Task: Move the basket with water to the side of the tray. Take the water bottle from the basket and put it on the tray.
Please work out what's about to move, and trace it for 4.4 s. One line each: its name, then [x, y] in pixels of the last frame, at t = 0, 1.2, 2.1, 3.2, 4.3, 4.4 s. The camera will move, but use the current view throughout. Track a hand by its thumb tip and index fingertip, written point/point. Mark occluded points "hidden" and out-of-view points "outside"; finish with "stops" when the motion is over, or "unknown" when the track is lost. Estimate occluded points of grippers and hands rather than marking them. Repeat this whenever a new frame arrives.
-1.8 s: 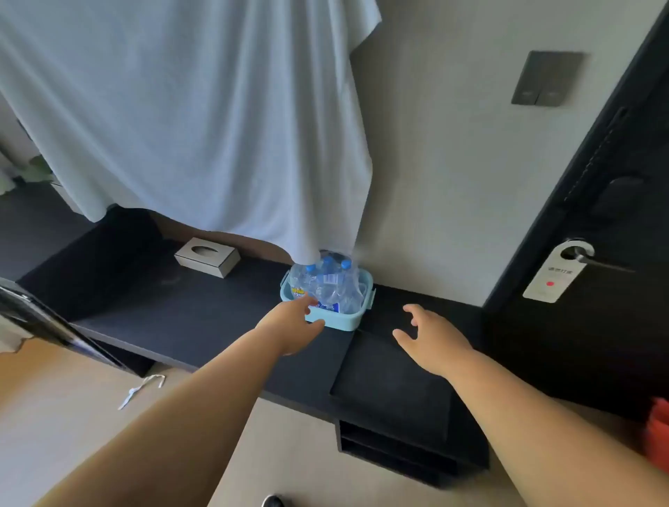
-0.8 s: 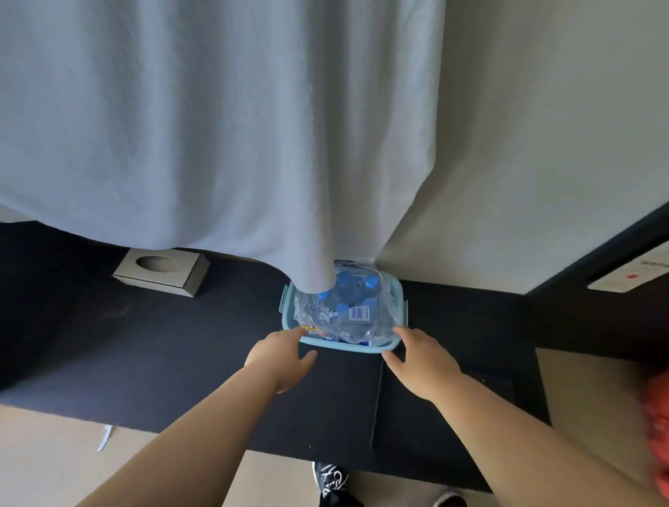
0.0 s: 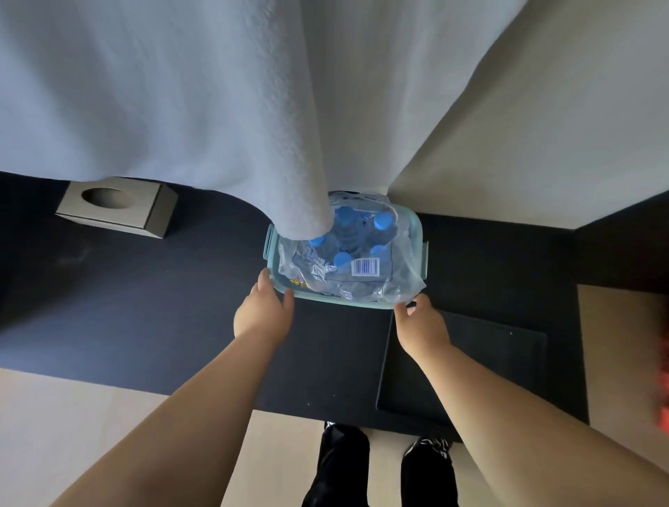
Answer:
light blue plastic basket: [346, 258] [451, 262] [507, 265] stops
water bottle with blue cap: [342, 270] [342, 270] [342, 270] [535, 277] outside outside
water bottle with blue cap: [376, 262] [376, 262] [376, 262] [537, 280] [664, 253] outside
left hand: [286, 289]/[268, 275] [395, 285]/[376, 290] [456, 296]/[431, 286] [535, 269]/[513, 270] outside/[662, 199] outside
right hand: [400, 300]/[410, 303] [505, 324]/[509, 312] [578, 308]/[583, 305] [559, 260]/[563, 256] outside outside

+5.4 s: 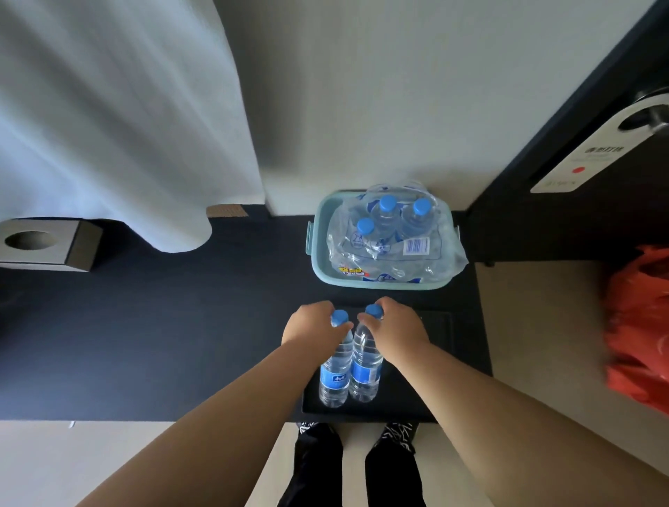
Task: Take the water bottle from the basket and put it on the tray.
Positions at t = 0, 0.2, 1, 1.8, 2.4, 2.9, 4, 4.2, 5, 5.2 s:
water bottle with blue cap: [337, 363] [335, 355] [336, 349] stops
water bottle with blue cap: [365, 239] [365, 239] [365, 239] [371, 228] [375, 219] [453, 238] [439, 404] [427, 387] [421, 361] [412, 345]
water bottle with blue cap: [386, 218] [386, 218] [386, 218] [385, 209] [396, 203] [497, 224] [464, 397] [451, 385] [439, 366] [434, 355]
left hand: [346, 323]/[332, 324] [343, 310]/[327, 315] [338, 293]/[325, 284] [369, 228]/[359, 216] [377, 218]/[367, 216] [425, 229]/[416, 213] [407, 344]/[396, 347] [403, 334]/[387, 340] [389, 345]/[377, 337] [356, 358]/[351, 343]
right hand: [360, 312]/[373, 311] [358, 310]/[368, 310] [371, 306]/[369, 303] [394, 214]/[388, 195] [392, 194]/[399, 187] [462, 197]/[481, 178] [424, 340]/[438, 347] [419, 329]/[430, 333] [423, 344]/[431, 336] [437, 364]/[444, 353]

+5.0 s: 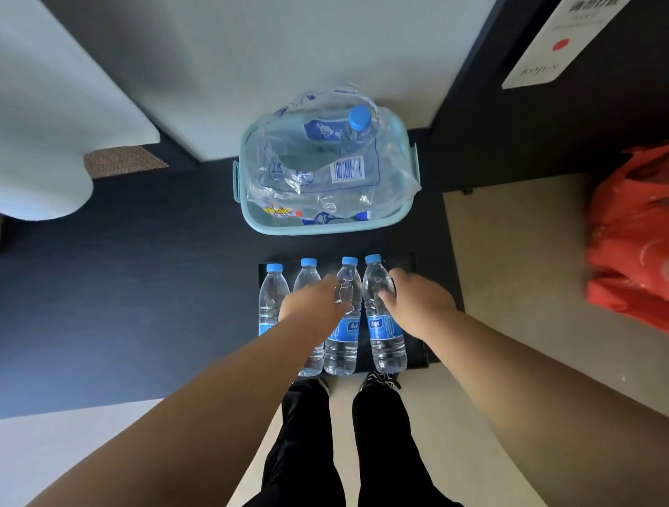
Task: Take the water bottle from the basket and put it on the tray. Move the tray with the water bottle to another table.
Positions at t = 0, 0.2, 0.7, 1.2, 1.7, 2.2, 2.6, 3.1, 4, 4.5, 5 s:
black rectangular tray: [341, 315] [341, 315] [341, 315] [344, 317] [343, 318] [338, 300] [320, 267] [217, 297] outside outside outside
water bottle with blue cap: [344, 319] [323, 302] stops
water bottle with blue cap: [383, 317] [374, 305] stops
left hand: [345, 295]/[333, 287] [309, 313]/[304, 298] [251, 315]/[249, 321] [261, 306]/[256, 320] [252, 311]/[252, 323] [216, 293]/[213, 313] [160, 278]/[166, 298] [20, 349]/[39, 375] outside outside outside
right hand: [384, 288]/[394, 278] [400, 307]/[408, 294] [416, 300]/[433, 292] [420, 295]/[427, 304] [424, 293]/[428, 304] [442, 261]/[443, 270] [465, 202]/[470, 229] [364, 191]/[379, 219] outside outside outside

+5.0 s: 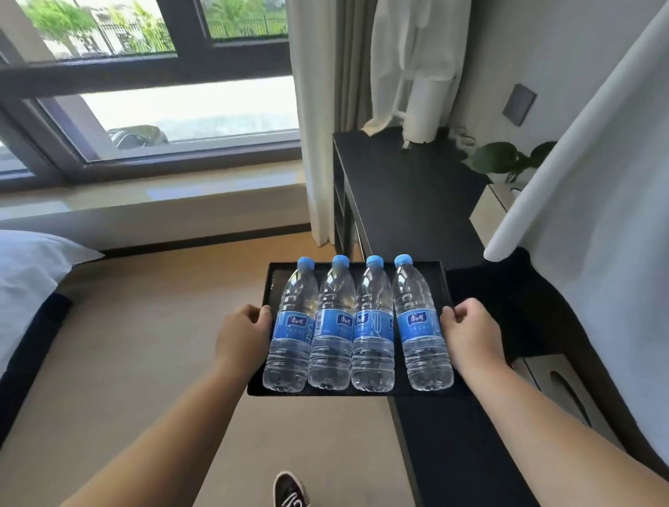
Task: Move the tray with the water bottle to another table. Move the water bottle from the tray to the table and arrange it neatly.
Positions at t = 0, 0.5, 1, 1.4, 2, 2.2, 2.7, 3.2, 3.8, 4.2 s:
black rectangular tray: [355, 327] [315, 249] [302, 211] [320, 185] [359, 167] [374, 164] [389, 173] [385, 188] [388, 198] [387, 197]
left hand: [265, 308]/[268, 323] [243, 225]/[244, 236] [240, 183]/[241, 192] [268, 155]/[268, 163] [322, 132]/[319, 138] [343, 128]/[339, 134] [377, 134]/[371, 136] [379, 149]/[372, 146] [382, 157]/[379, 158] [382, 155]/[378, 156]
right hand: [446, 307]/[450, 319] [385, 233]/[386, 242] [362, 197]/[362, 204] [373, 175]/[372, 181] [407, 164]/[407, 169] [419, 165]/[416, 170] [421, 180]/[413, 188] [412, 203]/[403, 205] [413, 211]/[406, 216] [412, 212]/[408, 217]

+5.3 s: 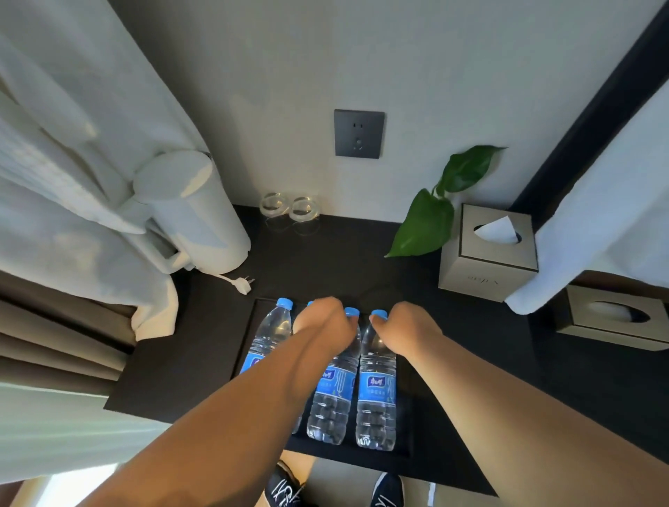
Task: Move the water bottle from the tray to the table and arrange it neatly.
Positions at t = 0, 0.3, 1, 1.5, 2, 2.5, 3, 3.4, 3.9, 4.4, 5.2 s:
water bottle with blue cap: [266, 341] [266, 341] [266, 341] [266, 341] [266, 341] [266, 341] [257, 363] [259, 366] [270, 349] [303, 243] [323, 226]
water bottle with blue cap: [304, 314] [304, 314] [304, 314] [304, 314] [304, 314] [304, 314] [277, 357] [279, 359] [288, 338] [325, 231] [348, 216]
water bottle with blue cap: [334, 382] [336, 381] [336, 300] [329, 202] [333, 198] [333, 187] stops
water bottle with blue cap: [376, 383] [374, 384] [380, 316] [365, 218] [366, 203] [367, 186] stops
left hand: [351, 314]/[336, 322] [358, 314]/[341, 318] [354, 249]/[332, 255] [348, 176]/[325, 170] [351, 169]/[329, 164] [320, 232]/[306, 224] [286, 300]/[274, 302] [294, 303]/[278, 309] [305, 283]/[282, 285] [324, 207]/[303, 210] [340, 190]/[325, 194]
right hand: [372, 314]/[389, 327] [365, 313]/[386, 331] [366, 267]/[384, 273] [364, 192]/[369, 186] [373, 171]/[374, 158] [349, 240]/[351, 209] [320, 301]/[335, 317] [298, 304]/[315, 323] [318, 284]/[336, 297] [346, 209]/[350, 204] [361, 195]/[363, 192]

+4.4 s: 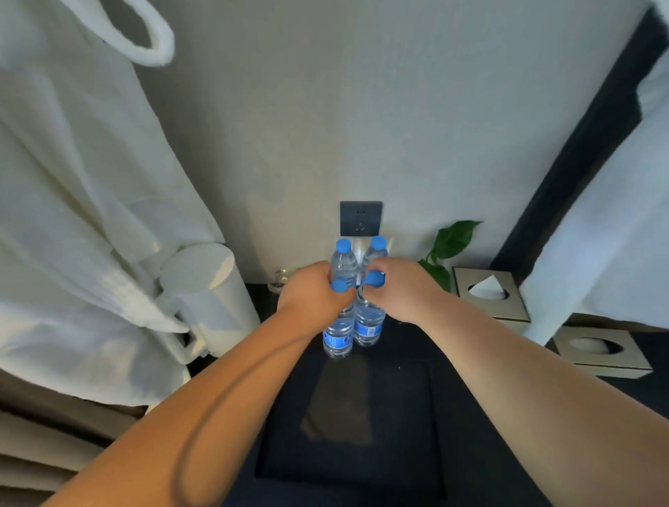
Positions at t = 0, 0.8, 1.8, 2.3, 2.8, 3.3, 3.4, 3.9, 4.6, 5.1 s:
water bottle with blue cap: [339, 324] [344, 304] [343, 307] [340, 307] [344, 320] stops
water bottle with blue cap: [369, 316] [370, 299] [371, 301] [367, 302] [371, 315] stops
left hand: [348, 288]/[330, 293] [353, 269]/[341, 273] [351, 262]/[334, 248] [345, 278]/[343, 271] [350, 291]/[342, 289] [350, 262]/[329, 284] [342, 250]/[325, 262] [349, 243]/[347, 239] [348, 252]/[346, 240] [343, 251]/[354, 238]
right hand: [366, 287]/[369, 282] [371, 271]/[371, 267] [377, 265]/[385, 248] [369, 273]/[372, 252] [371, 287]/[375, 277] [365, 249]/[380, 261] [371, 241]/[382, 238] [368, 244]/[374, 240] [373, 243]/[372, 236] [373, 242]/[380, 240]

